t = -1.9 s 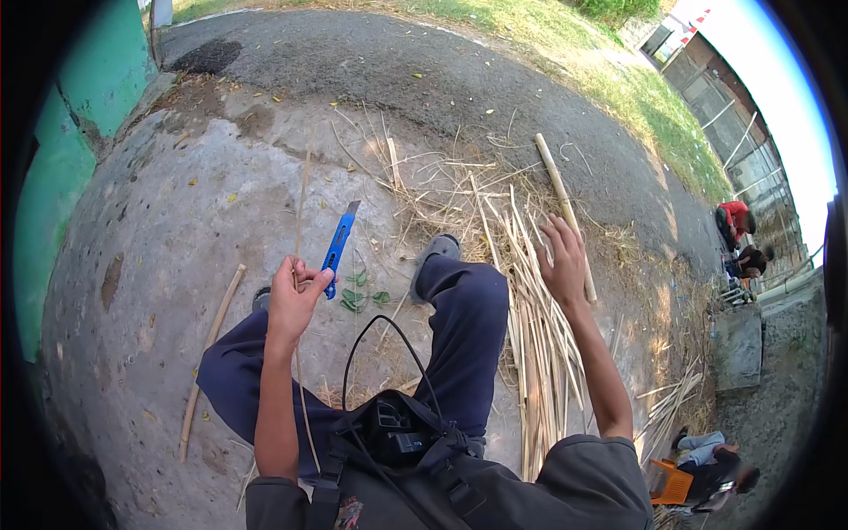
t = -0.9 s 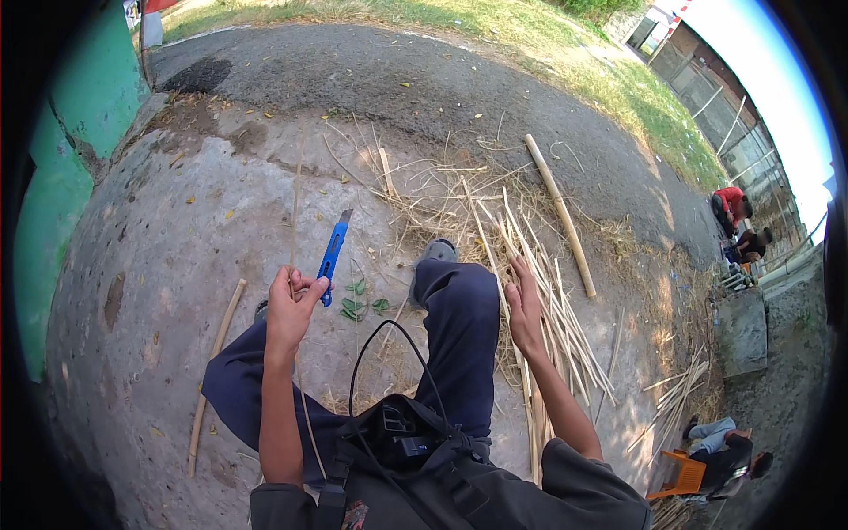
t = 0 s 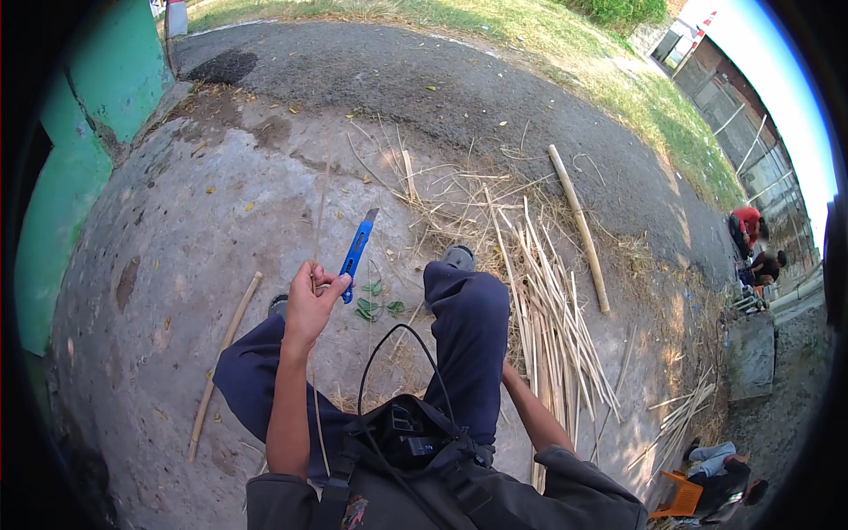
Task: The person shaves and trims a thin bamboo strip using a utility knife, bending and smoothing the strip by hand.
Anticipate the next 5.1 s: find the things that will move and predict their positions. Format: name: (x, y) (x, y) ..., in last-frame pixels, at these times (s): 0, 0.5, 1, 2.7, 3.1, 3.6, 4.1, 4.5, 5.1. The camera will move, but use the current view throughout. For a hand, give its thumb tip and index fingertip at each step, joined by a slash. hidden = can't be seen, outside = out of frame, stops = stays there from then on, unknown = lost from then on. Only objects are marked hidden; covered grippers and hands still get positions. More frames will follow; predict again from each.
blue utility knife: (356, 252) (381, 254) (395, 240) (378, 255) (379, 253) (391, 237) (399, 222) (450, 193) (430, 225)
thin bamboo strip: (314, 299) (329, 301) (338, 300) (346, 281) (348, 279) (353, 279) (356, 285) (367, 321) (334, 308)
left hand: (344, 279)/(321, 280) (366, 283)/(341, 282) (366, 275)/(354, 282) (351, 273)/(359, 280) (352, 273)/(360, 281) (356, 276)/(363, 284) (360, 281)/(364, 291) (366, 318)/(369, 325) (337, 300)/(349, 308)
right hand: (478, 313)/(457, 310) (570, 226)/(564, 212) (394, 233)/(373, 240) (374, 269)/(381, 259) (379, 259)/(386, 251) (386, 246)/(395, 237) (398, 227)/(408, 222) (445, 194)/(450, 196) (427, 212)/(418, 220)

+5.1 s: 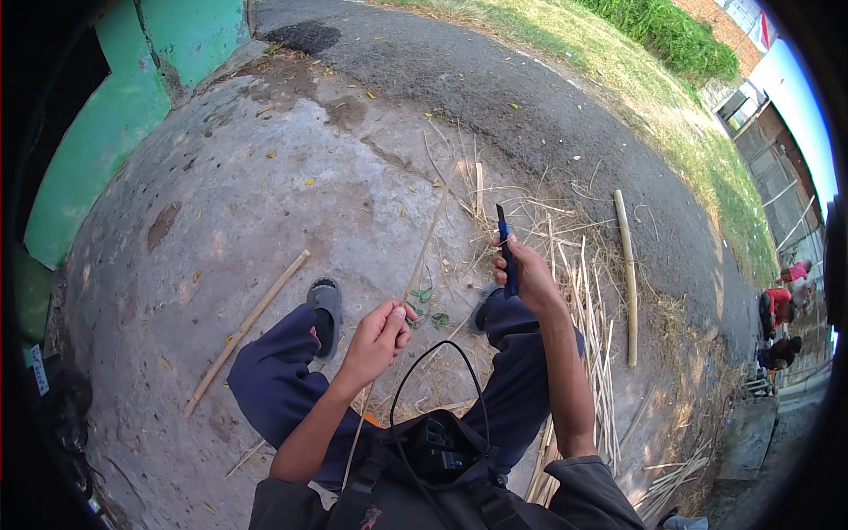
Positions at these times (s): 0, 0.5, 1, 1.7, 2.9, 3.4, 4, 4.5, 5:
blue utility knife: (507, 252) (479, 254) (444, 288) (445, 284) (443, 290) (445, 285) (482, 253) (532, 218) (501, 233)
thin bamboo strip: (398, 318) (411, 290) (414, 291) (414, 287) (412, 299) (415, 298) (424, 319) (420, 358) (390, 317)
left hand: (403, 310)/(412, 321) (413, 292)/(423, 306) (417, 294)/(426, 306) (417, 290)/(421, 303) (417, 300)/(426, 311) (418, 301)/(421, 312) (425, 317)/(428, 326) (414, 362)/(415, 369) (397, 313)/(405, 319)
right hand: (509, 238)/(495, 243) (480, 259)/(484, 250) (442, 294)/(450, 284) (439, 292)/(451, 281) (439, 299)/(448, 288) (439, 294)/(450, 284) (473, 258)/(483, 257) (530, 223)/(527, 234) (499, 242)/(508, 245)

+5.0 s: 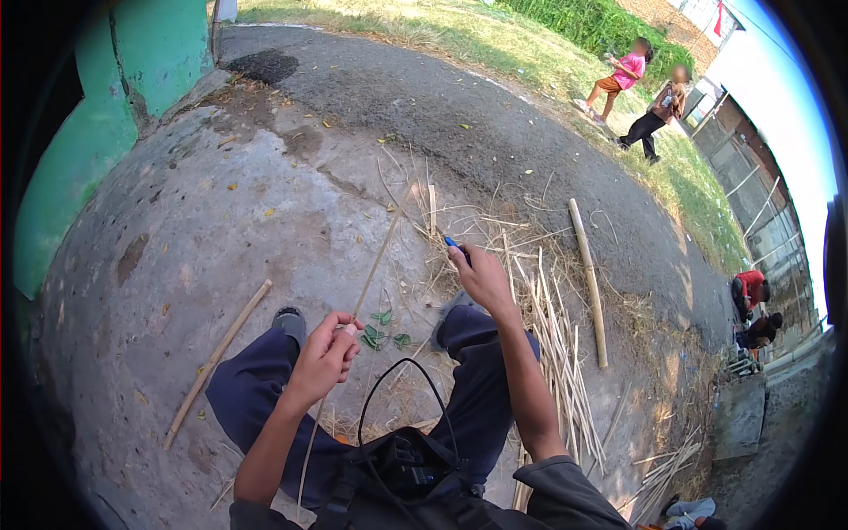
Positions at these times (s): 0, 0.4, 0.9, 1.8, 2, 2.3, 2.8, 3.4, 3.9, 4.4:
blue utility knife: (456, 248) (414, 293) (402, 303) (408, 290) (409, 288) (415, 281) (470, 241) (470, 257) (433, 273) (459, 264)
thin bamboo strip: (348, 331) (380, 304) (378, 309) (380, 305) (379, 304) (379, 310) (382, 349) (351, 338) (365, 317) (367, 311)
left hand: (355, 326)/(363, 332) (382, 304)/(391, 312) (382, 312)/(390, 320) (381, 310)/(386, 324) (381, 308)/(387, 322) (385, 314)/(391, 328) (387, 349)/(393, 359) (351, 337)/(358, 339) (369, 315)/(375, 319) (374, 309)/(371, 297)
right hand: (454, 257)/(464, 260) (412, 300)/(417, 291) (398, 310)/(407, 302) (400, 298)/(410, 291) (402, 296)/(411, 287) (413, 283)/(425, 278) (464, 243)/(472, 246) (469, 248)/(460, 265) (408, 294)/(406, 284) (428, 281)/(429, 275)

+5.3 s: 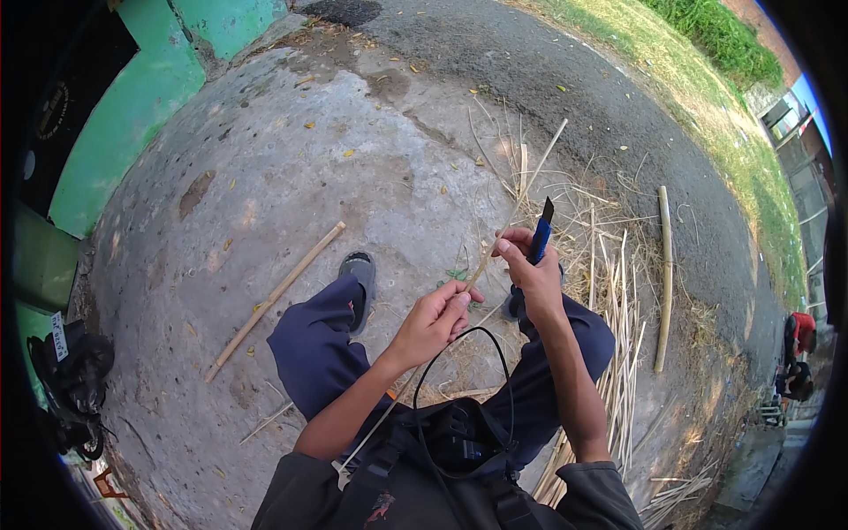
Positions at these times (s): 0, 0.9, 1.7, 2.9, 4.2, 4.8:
blue utility knife: (541, 235) (483, 270) (494, 267) (493, 258) (502, 253) (545, 224)
thin bamboo strip: (466, 289) (452, 279) (453, 282) (450, 281) (454, 285) (461, 302)
left hand: (468, 298)/(479, 301) (453, 287)/(458, 300) (455, 291)/(465, 300) (455, 290)/(459, 297) (455, 293)/(458, 298) (458, 313)/(459, 316)
right hand: (500, 243)/(497, 240) (471, 278)/(489, 273) (484, 273)/(501, 268) (481, 265)/(501, 260) (488, 259)/(508, 256) (538, 223)/(552, 235)

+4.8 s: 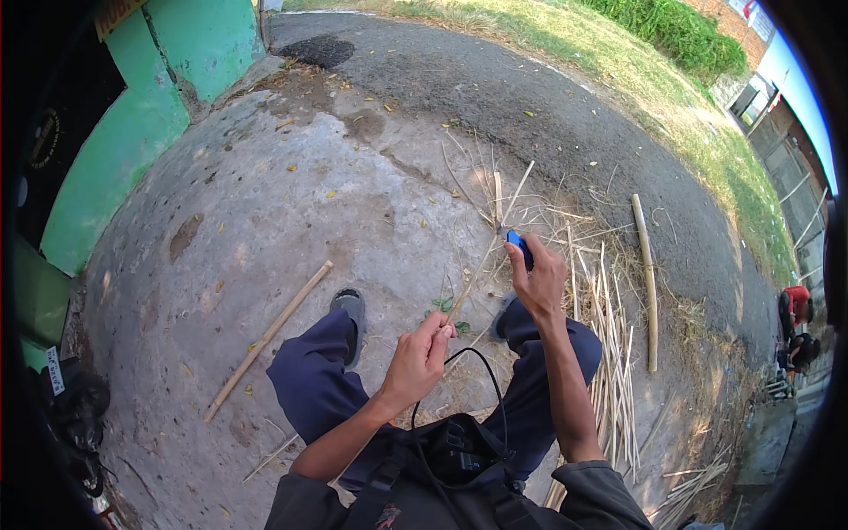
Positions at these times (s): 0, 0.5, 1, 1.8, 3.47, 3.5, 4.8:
blue utility knife: (517, 244) (562, 227) (555, 239) (524, 275) (479, 283) stops
thin bamboo strip: (447, 321) (425, 373) (376, 336) (439, 288) (450, 286) stops
left hand: (445, 331)/(446, 334) (423, 387)/(426, 388) (381, 342)/(387, 345) (444, 291)/(449, 297) (452, 293)/(459, 301) stops
right hand: (510, 243)/(524, 253) (556, 218)/(560, 233) (539, 237)/(552, 243) (516, 282)/(522, 256) (472, 290)/(479, 280) (471, 291)/(478, 282) (464, 289)/(476, 283)

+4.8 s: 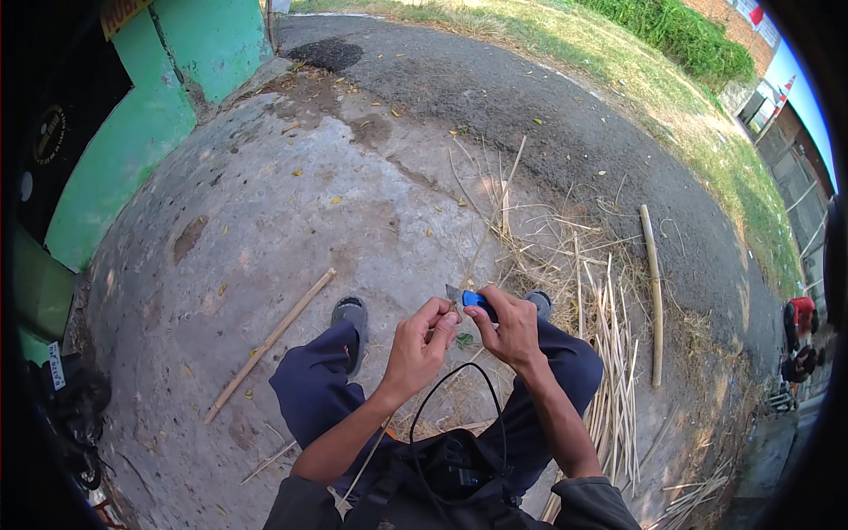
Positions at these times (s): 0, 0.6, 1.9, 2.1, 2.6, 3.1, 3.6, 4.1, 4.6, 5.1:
blue utility knife: (476, 301) (484, 301) (546, 255) (537, 264) (475, 307) (477, 305) (527, 261) (548, 246) (544, 268) (467, 308)
thin bamboo strip: (449, 309) (447, 309) (461, 338) (453, 330) (447, 315) (445, 314) (455, 334) (453, 346) (409, 347) (435, 319)
left hand: (454, 315)/(455, 322) (451, 318)/(458, 327) (466, 345)/(467, 348) (458, 332)/(463, 335) (450, 317)/(456, 333) (450, 318)/(451, 329) (461, 334)/(458, 346) (456, 354)/(453, 360) (414, 341)/(424, 359) (437, 320)/(447, 335)
right hand: (467, 308)/(480, 301) (477, 306)/(486, 298) (547, 255)/(545, 266) (534, 269)/(532, 273) (466, 318)/(478, 308) (465, 314)/(481, 305) (516, 264)/(526, 270) (544, 244)/(549, 254) (540, 259)/(546, 276) (461, 316)/(469, 305)

